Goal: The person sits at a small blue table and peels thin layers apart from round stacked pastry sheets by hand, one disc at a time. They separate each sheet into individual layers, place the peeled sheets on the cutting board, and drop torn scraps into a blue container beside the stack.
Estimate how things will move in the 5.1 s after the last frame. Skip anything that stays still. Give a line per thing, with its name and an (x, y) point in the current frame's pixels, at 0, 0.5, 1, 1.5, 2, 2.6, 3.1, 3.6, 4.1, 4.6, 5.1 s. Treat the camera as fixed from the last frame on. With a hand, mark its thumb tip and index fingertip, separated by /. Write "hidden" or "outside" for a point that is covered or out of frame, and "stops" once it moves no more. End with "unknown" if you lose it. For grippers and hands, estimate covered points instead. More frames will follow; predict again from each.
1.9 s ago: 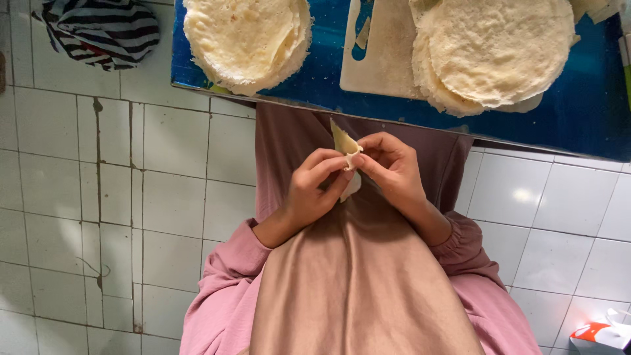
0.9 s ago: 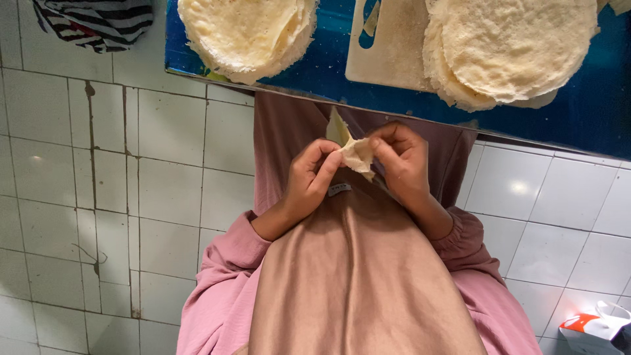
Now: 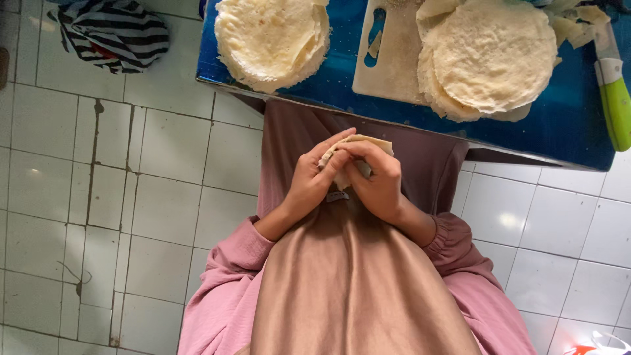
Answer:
thin round pastry sheet: (343, 153) (326, 160) (342, 153) (338, 145) (323, 140) (297, 138) (269, 117) (241, 37) outside outside outside
thin round pastry sheet: hidden hidden hidden hidden hidden (371, 150) (400, 113) (466, 13) outside stops
left hand: (346, 152)/(353, 129) (331, 144)/(333, 133) (347, 154)/(345, 150) (321, 142)/(330, 135) (330, 149)/(326, 131) (268, 118)/(275, 104) (212, 103)/(213, 80) (179, 21)/(173, 1) outside outside (243, 26)/(245, 17)
right hand: (343, 154)/(346, 143) (332, 155)/(336, 130) (357, 136)/(363, 117) (378, 138)/(378, 140) (388, 140)/(398, 131) (399, 133)/(397, 127) (472, 100)/(473, 95) outside outside outside (309, 25)/(299, 18)

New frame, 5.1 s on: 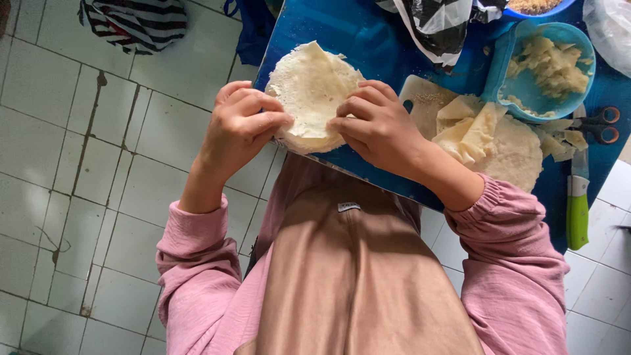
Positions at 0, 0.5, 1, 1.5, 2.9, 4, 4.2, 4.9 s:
thin round pastry sheet: (471, 133) (473, 132) (455, 157) (388, 152) (308, 102) (316, 105) stops
thin round pastry sheet: (511, 158) (511, 158) (511, 158) (511, 158) (511, 158) (471, 164) (462, 171) (492, 175)
left hand: (283, 122)/(288, 121) (342, 155)/(346, 150) (435, 138)/(436, 138) (369, 124)/(369, 122) (263, 120)/(273, 114) (461, 173)/(463, 163) (450, 184)/(456, 168) (438, 165)/(436, 154)
right hand: (341, 132)/(334, 128) (453, 152)/(468, 143) (472, 166)/(465, 141) (413, 151)/(407, 137) (331, 143)/(325, 137) (519, 188)/(520, 185) (503, 188)/(509, 177) (544, 194)/(545, 186)

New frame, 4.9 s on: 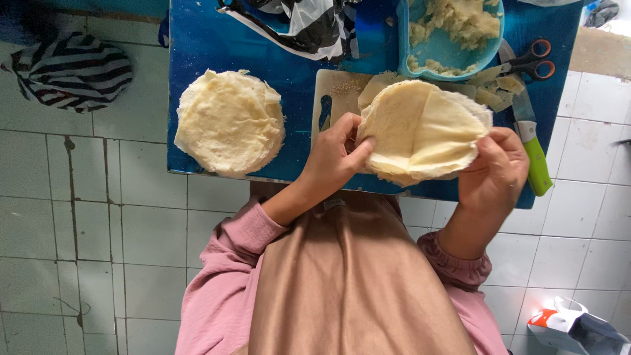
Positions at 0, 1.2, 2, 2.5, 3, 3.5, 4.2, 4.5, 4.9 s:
thin round pastry sheet: (439, 133) (356, 143) (364, 138) (244, 199) (193, 149) (149, 165) (149, 165) hidden hidden
thin round pastry sheet: hidden hidden (284, 138) (170, 204) (199, 187) (184, 166) (203, 68) (232, 109) (236, 125)
left hand: (372, 141)/(369, 130) (342, 137)/(339, 126) (224, 124)/(233, 116) (233, 211)/(224, 157) (189, 141)/(188, 134) (157, 111)/(151, 115) (177, 129)/(166, 124) (201, 152)/(195, 152) (203, 176)/(200, 176)
right hand: (488, 139)/(487, 132) (372, 137)/(371, 131) (421, 114)/(410, 109) (285, 156)/(276, 147) (239, 100)/(243, 95) (212, 110)/(205, 78) (232, 114)/(225, 114) (253, 147)/(243, 146) (315, 164)/(317, 153)

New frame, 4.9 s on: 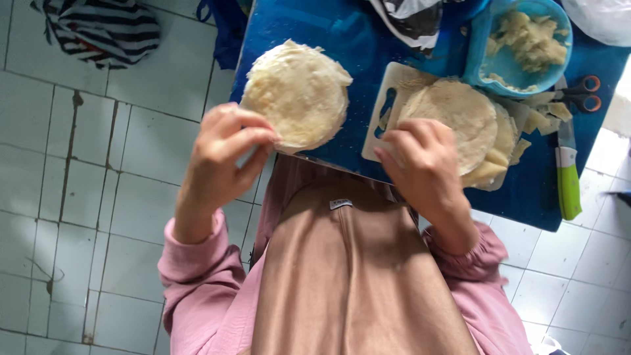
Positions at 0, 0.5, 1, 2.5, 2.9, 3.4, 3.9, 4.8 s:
thin round pastry sheet: hidden hidden hidden (395, 130) (398, 139) (406, 138) (402, 153) (386, 173)
thin round pastry sheet: hidden hidden hidden (446, 94) (437, 112) (468, 102) stops
left hand: (272, 142)/(274, 140) (397, 146)/(397, 141) (415, 147)/(406, 154) (354, 124)/(362, 114) (380, 136)/(388, 122) (394, 149)/(398, 144) (399, 159)/(401, 154) (366, 169)/(373, 152)
right hand: (379, 153)/(386, 141) (418, 171)/(421, 163) (445, 178)/(444, 169) (507, 98)/(515, 94) (456, 130)/(470, 126) (406, 167)/(422, 158) (416, 164)/(424, 155) (401, 166)/(396, 156)

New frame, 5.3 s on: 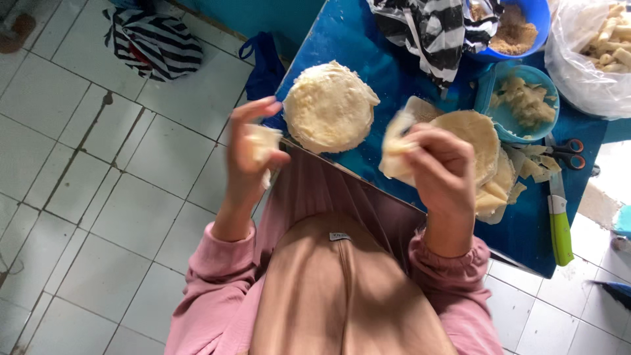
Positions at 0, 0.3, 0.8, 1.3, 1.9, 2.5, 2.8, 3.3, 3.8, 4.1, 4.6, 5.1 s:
thin round pastry sheet: (397, 148) (344, 150) (341, 86) (340, 83) (340, 83) hidden hidden hidden hidden hidden hidden hidden
thin round pastry sheet: (262, 148) (309, 154) (291, 111) (290, 82) (356, 40) (339, 90) (332, 98) (332, 98) (332, 98) (332, 98) (332, 98) hidden
thin round pastry sheet: hidden hidden hidden hidden hidden hidden hidden hidden (417, 140) (439, 139) (390, 114) (351, 93)
thin round pastry sheet: (465, 141) (465, 141) (465, 141) (465, 141) (465, 141) (465, 141) (465, 141) (461, 145) (441, 151) (522, 172) hidden hidden
left hand: (278, 147)/(263, 105) (328, 164)/(318, 153) (311, 80)/(307, 84) (310, 41)/(304, 47) (334, 47)/(334, 35) (297, 104)/(311, 99) (338, 115)/(349, 106) (407, 155)/(407, 149) (402, 131)/(412, 134) (404, 129)/(411, 130) (359, 107)/(388, 107) (320, 80)/(320, 75)
right hand: (407, 149)/(402, 141) (366, 128)/(370, 124) (354, 49)/(361, 53) (347, 49)/(359, 27) (388, 37)/(393, 28) (364, 125)/(360, 114) (432, 165)/(448, 153) (447, 164)/(454, 164) (480, 150)/(475, 144) (600, 178)/(589, 154) (396, 173)/(398, 157) (370, 89)/(370, 90)

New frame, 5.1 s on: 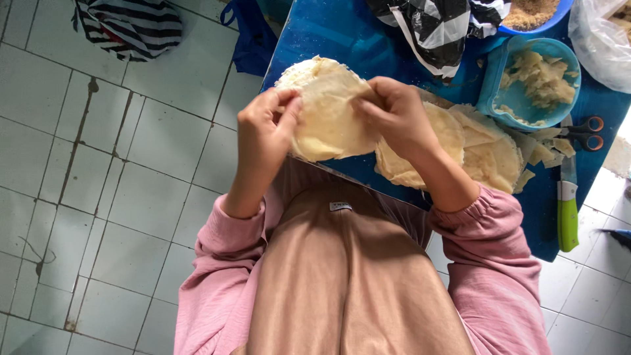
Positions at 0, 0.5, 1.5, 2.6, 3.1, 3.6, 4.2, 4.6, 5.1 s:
thin round pastry sheet: (434, 138) (434, 138) (424, 154) (565, 159) (594, 175) (350, 156) (317, 119) stops
thin round pastry sheet: hidden hidden hidden (473, 162) (448, 161) (429, 168) stops
left hand: (297, 100)/(297, 93) (283, 85)/(277, 68) (394, 163)/(393, 160) (398, 167)/(399, 158) (431, 156)/(428, 163) (337, 147)/(352, 127) (291, 95)/(287, 94) (283, 93)/(270, 72) (383, 166)/(387, 152)
right hand: (353, 100)/(353, 99) (359, 101)/(370, 88) (435, 159)/(437, 149) (587, 157)/(590, 155) (605, 193)/outside (383, 161)/(392, 136) (344, 104)/(347, 110) (362, 133)/(383, 127) (407, 174)/(410, 171)

